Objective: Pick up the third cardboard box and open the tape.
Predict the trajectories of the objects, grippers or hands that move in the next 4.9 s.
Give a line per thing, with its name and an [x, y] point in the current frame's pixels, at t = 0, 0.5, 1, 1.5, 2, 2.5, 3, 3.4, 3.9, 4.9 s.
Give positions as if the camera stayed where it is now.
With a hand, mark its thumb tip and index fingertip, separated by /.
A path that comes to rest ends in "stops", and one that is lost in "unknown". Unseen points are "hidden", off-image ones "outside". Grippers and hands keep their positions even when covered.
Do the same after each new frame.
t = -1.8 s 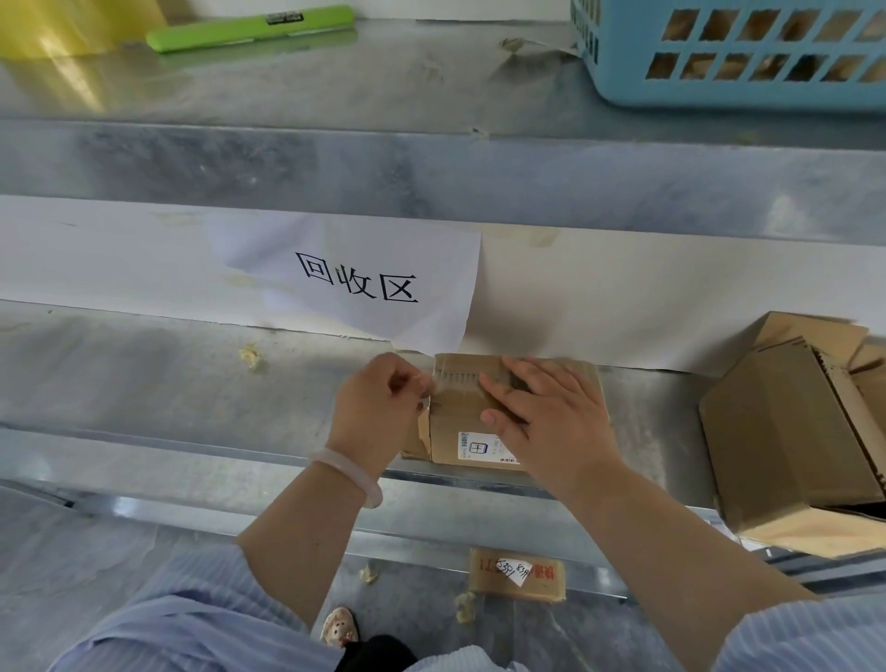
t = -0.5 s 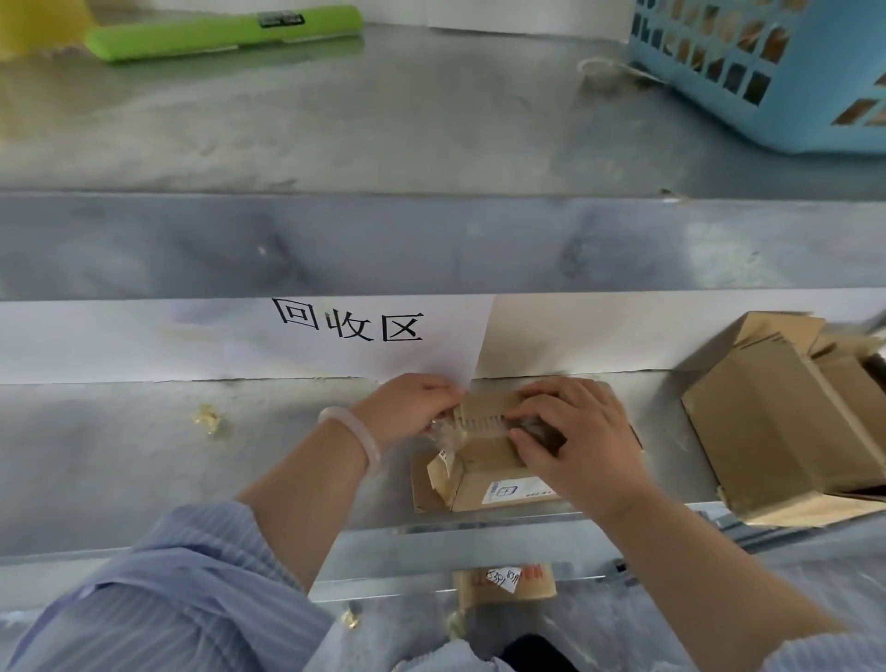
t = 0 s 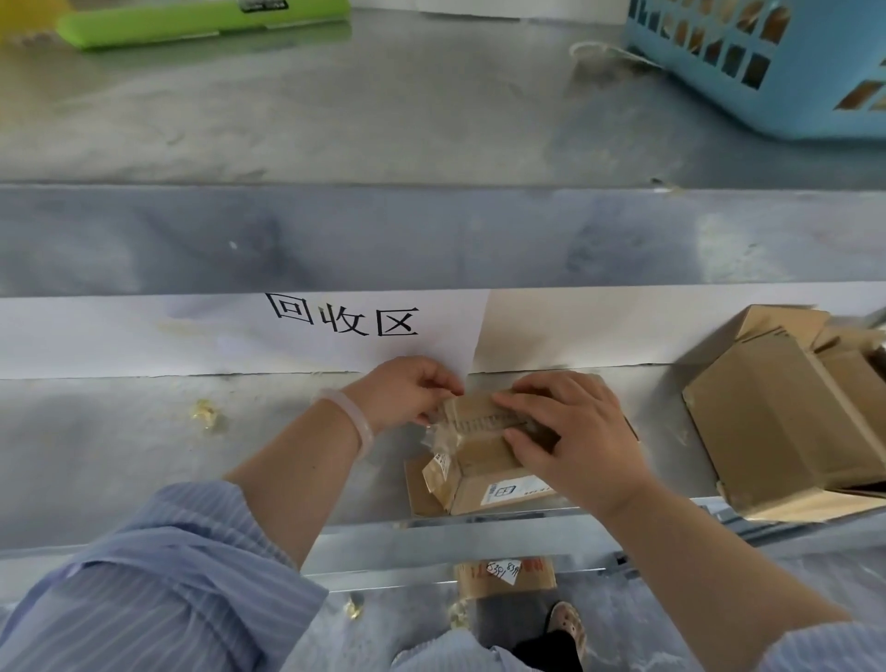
left hand: [446, 398]/[460, 393] [414, 397]/[419, 385] [462, 453]/[464, 426] [430, 421]/[441, 429] [448, 441]/[449, 451] [448, 428]/[456, 429] [434, 430]/[448, 396] [498, 414]/[510, 399] [576, 449]/[540, 416] [566, 438]/[552, 390]
right hand: [510, 434]/[500, 400] [508, 428]/[498, 400] [507, 433]/[500, 401] [509, 430]/[501, 402] [510, 429]/[499, 402] [509, 423]/[500, 398] [500, 425]/[496, 397] [499, 424]/[492, 398] [608, 422]/[592, 423] [603, 451]/[608, 455]

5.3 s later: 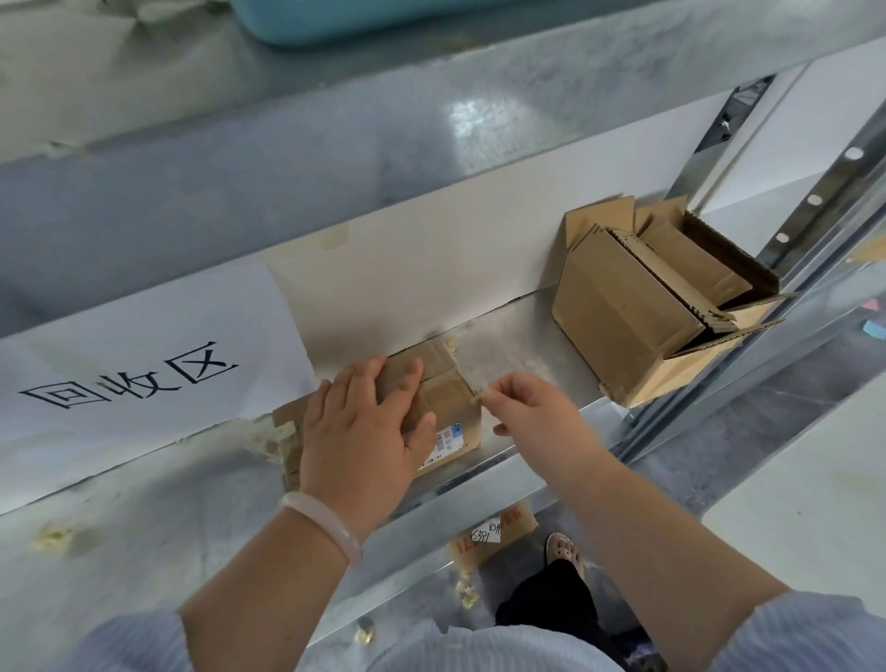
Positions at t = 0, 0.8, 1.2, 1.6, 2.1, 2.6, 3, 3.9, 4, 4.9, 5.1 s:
small taped cardboard box with white label: [388, 430] [380, 431] [380, 432] [379, 433] [373, 433] [366, 438] [364, 448] [366, 453] [364, 452] [370, 444] [370, 444]
left hand: [425, 414]/[412, 366] [416, 434]/[415, 384] [415, 439]/[416, 386] [414, 439]/[415, 386] [414, 438]/[415, 383] [405, 451]/[410, 387] [399, 456]/[393, 380] [405, 464]/[395, 403] [402, 462]/[393, 401] [404, 444]/[399, 390] [405, 443]/[399, 389]
right hand: [482, 391]/[484, 406] [453, 361]/[442, 365] [451, 359]/[451, 368] [433, 346]/[434, 363] [423, 356]/[429, 359] [452, 378]/[449, 380] [453, 394]/[453, 399] [425, 392]/[436, 396] [436, 388]/[440, 395] [462, 404]/[464, 403] [459, 421]/[459, 408]

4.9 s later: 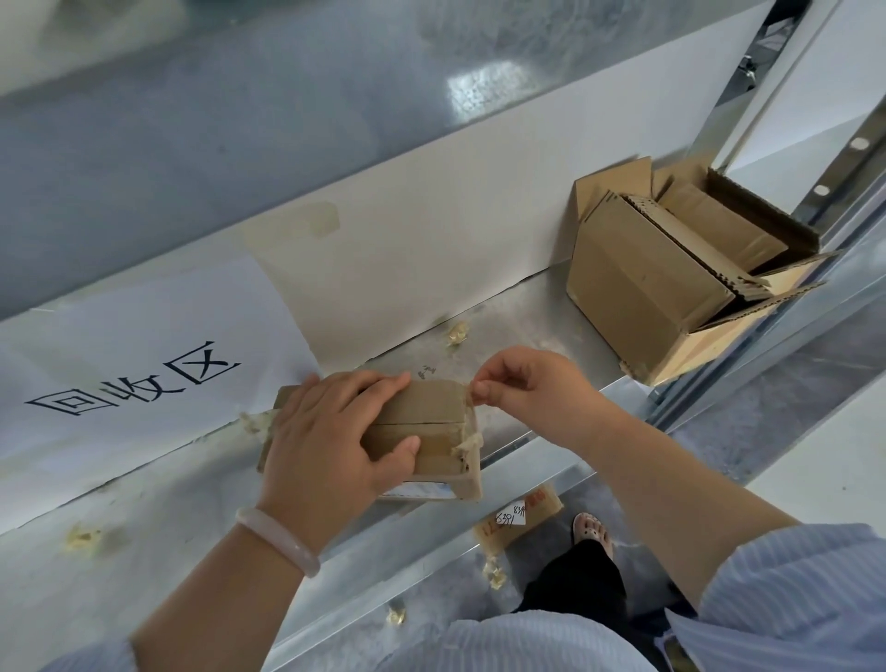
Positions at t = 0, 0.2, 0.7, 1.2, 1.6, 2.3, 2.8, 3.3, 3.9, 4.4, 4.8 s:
left hand: [411, 437]/[405, 380] [413, 435]/[404, 379] [412, 434]/[405, 378] [422, 448]/[402, 392] [419, 456]/[398, 402] [420, 458]/[402, 413] [427, 474]/[405, 404] stops
right hand: [472, 391]/[474, 390] [469, 409]/[468, 395] [474, 384]/[474, 392] [441, 410]/[427, 393] [444, 418]/[431, 393] [454, 413]/[447, 407] [453, 432]/[453, 419] [449, 426]/[453, 413] [449, 437]/[464, 443] [466, 437]/[468, 443] [454, 419]/[461, 433]

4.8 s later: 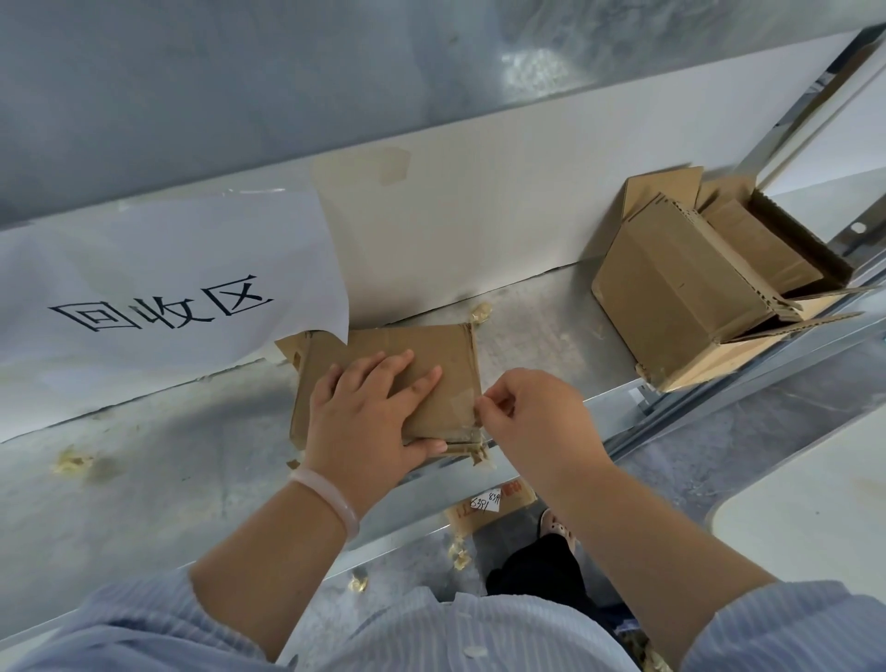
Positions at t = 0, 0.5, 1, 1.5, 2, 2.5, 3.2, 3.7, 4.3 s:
small taped cardboard box with white label: [389, 395] [389, 394] [389, 394] [386, 394] [387, 395] [386, 396] [379, 374] [378, 368] [379, 363]
left hand: [445, 445]/[429, 371] [443, 445]/[432, 370] [444, 446]/[429, 371] [453, 433]/[433, 363] [432, 403]/[432, 364] [432, 433]/[425, 371] [418, 341]/[410, 312] [414, 331]/[407, 303] [413, 321]/[407, 297]
right hand: [479, 393]/[484, 407] [486, 391]/[485, 410] [468, 394]/[474, 397] [472, 393]/[478, 403] [475, 406]/[477, 412] [503, 410]/[502, 411] [481, 320]/[481, 318] [485, 289]/[479, 272] [461, 305]/[468, 305]

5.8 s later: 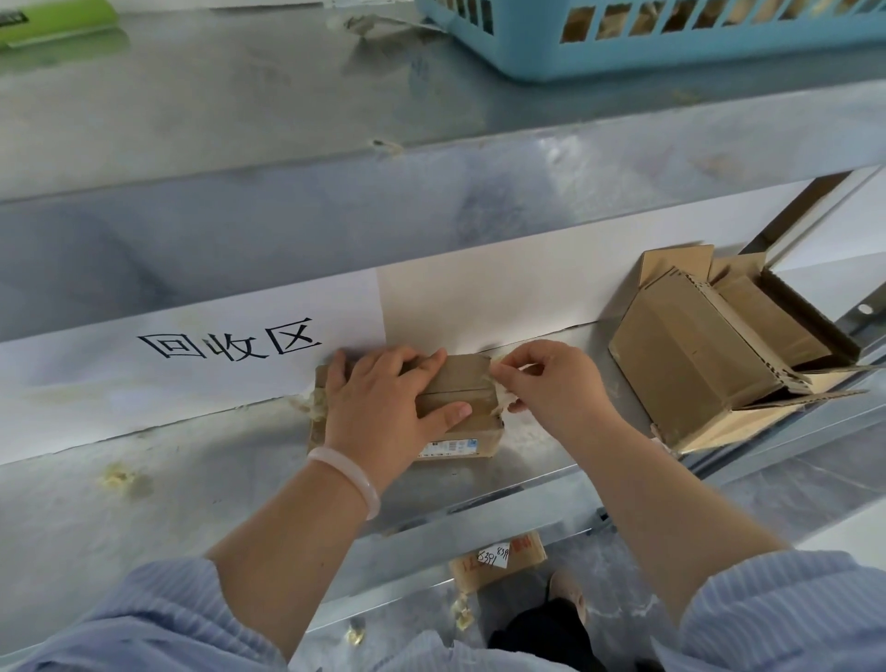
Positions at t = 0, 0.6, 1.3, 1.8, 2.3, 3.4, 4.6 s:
left hand: [467, 401]/[442, 352] [471, 400]/[444, 352] [467, 389]/[441, 347] [467, 396]/[443, 349] [468, 390]/[445, 344] [469, 396]/[447, 348] [329, 407]/[324, 416]
right hand: [491, 363]/[499, 371] [493, 377]/[497, 378] [488, 404]/[492, 371] [486, 389]/[486, 387] [481, 374]/[477, 375] [467, 382]/[455, 386] [353, 412]/[334, 398]

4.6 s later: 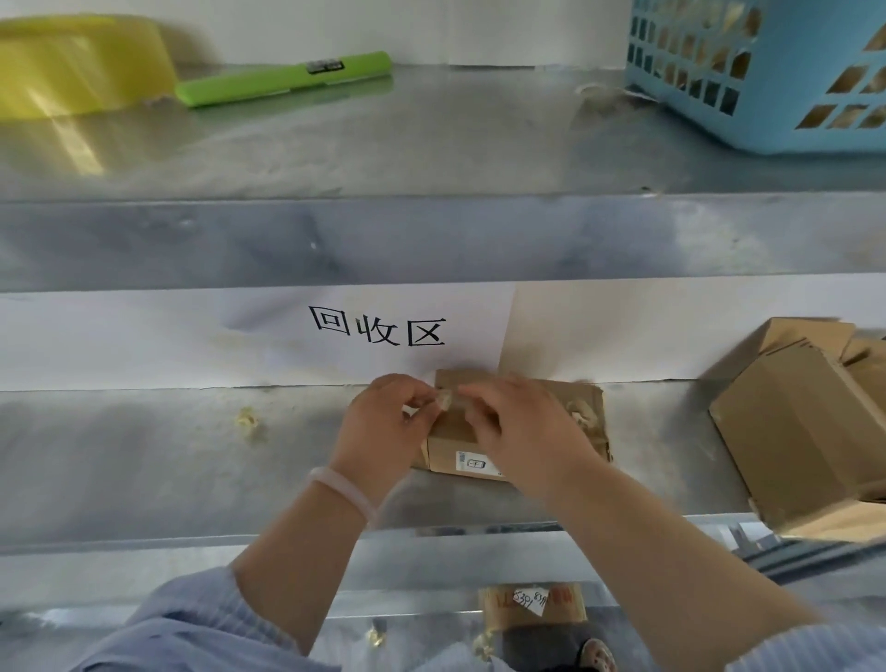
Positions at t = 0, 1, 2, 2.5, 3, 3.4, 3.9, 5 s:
left hand: [444, 399]/[441, 406] [447, 437]/[446, 396] [442, 436]/[440, 393] [430, 446]/[447, 429] [429, 430]/[440, 437] [416, 427]/[421, 436] [426, 415]/[444, 405] [423, 441]/[428, 404]
right hand: [468, 408]/[452, 392] [450, 413]/[456, 416] [481, 427]/[461, 411] [460, 454]/[462, 393] [458, 482]/[457, 396] [460, 484]/[457, 405] [451, 414]/[449, 407] [441, 421]/[442, 423]

